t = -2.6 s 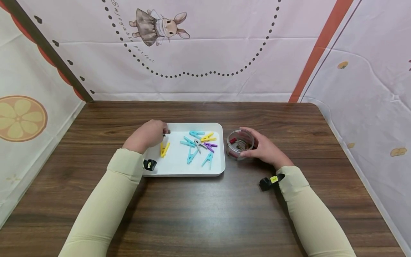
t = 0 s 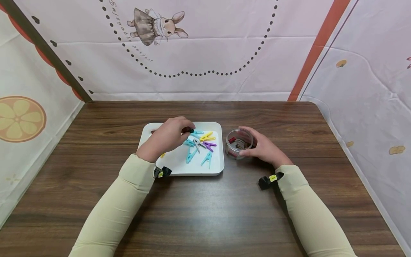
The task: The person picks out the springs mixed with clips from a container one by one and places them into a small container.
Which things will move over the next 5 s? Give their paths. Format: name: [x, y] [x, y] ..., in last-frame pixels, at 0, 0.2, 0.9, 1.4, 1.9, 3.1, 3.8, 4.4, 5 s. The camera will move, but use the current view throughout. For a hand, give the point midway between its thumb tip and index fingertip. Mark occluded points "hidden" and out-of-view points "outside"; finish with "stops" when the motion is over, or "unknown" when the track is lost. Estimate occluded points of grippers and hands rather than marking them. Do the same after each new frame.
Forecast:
dark green spring: [191, 131] [193, 131] [200, 131] [205, 131] [211, 132] [221, 134] [228, 136] [232, 138] [235, 140]
left hand: [189, 132] [191, 132] [198, 132] [203, 133] [209, 134] [220, 135] [227, 137] [232, 139] [233, 140]

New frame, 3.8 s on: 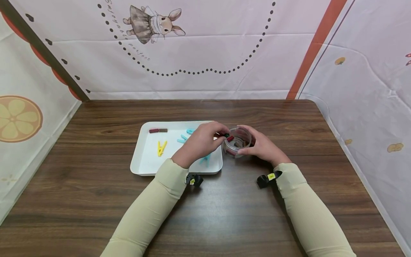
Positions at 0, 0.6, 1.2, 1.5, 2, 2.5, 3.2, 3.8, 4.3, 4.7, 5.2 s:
dark green spring: [226, 135] [231, 137] [233, 139] [236, 140] [235, 144] stops
left hand: [225, 136] [230, 138] [231, 139] [231, 139] [229, 139] [228, 138] [223, 133] [214, 128] [207, 126] [201, 125] [193, 125]

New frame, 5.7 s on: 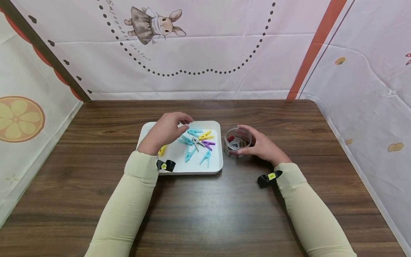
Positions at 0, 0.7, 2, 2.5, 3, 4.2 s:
left hand: [187, 124] [179, 124] [168, 126] [166, 128] [161, 129] [160, 134]

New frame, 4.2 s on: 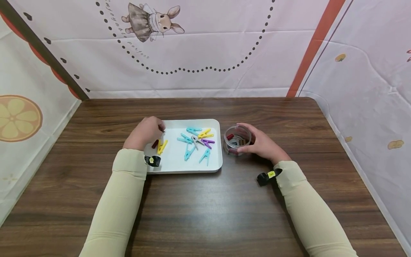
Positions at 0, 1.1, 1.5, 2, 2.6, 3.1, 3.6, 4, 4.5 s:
brown spring: [163, 131] [166, 127] [168, 126] [171, 127] [175, 127] [180, 125] [188, 125] [195, 127] [202, 127]
left hand: [159, 133] [164, 128] [166, 128] [169, 128] [173, 128] [178, 127] [187, 126] [194, 129] [201, 129]

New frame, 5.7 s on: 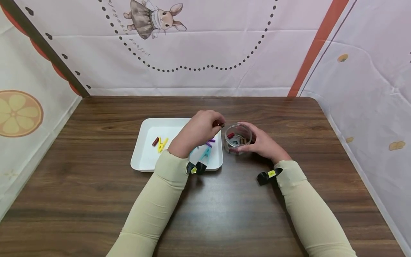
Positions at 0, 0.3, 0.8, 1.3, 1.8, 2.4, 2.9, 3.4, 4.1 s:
brown spring: [220, 124] [224, 124] [233, 129] [239, 133] [240, 137] hidden hidden hidden hidden
left hand: [220, 126] [223, 126] [234, 129] [236, 133] [237, 136] [237, 138] [237, 137] [237, 137] [233, 138]

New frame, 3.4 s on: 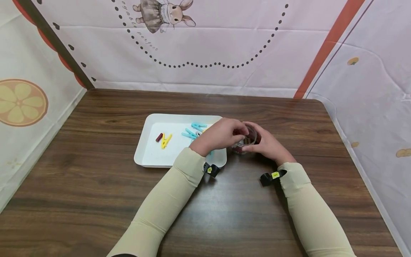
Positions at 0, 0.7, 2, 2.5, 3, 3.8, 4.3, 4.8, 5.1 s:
left hand: [243, 136] [239, 137] [210, 128] [190, 123] [176, 121] [160, 124] [159, 128] [157, 130] [156, 132]

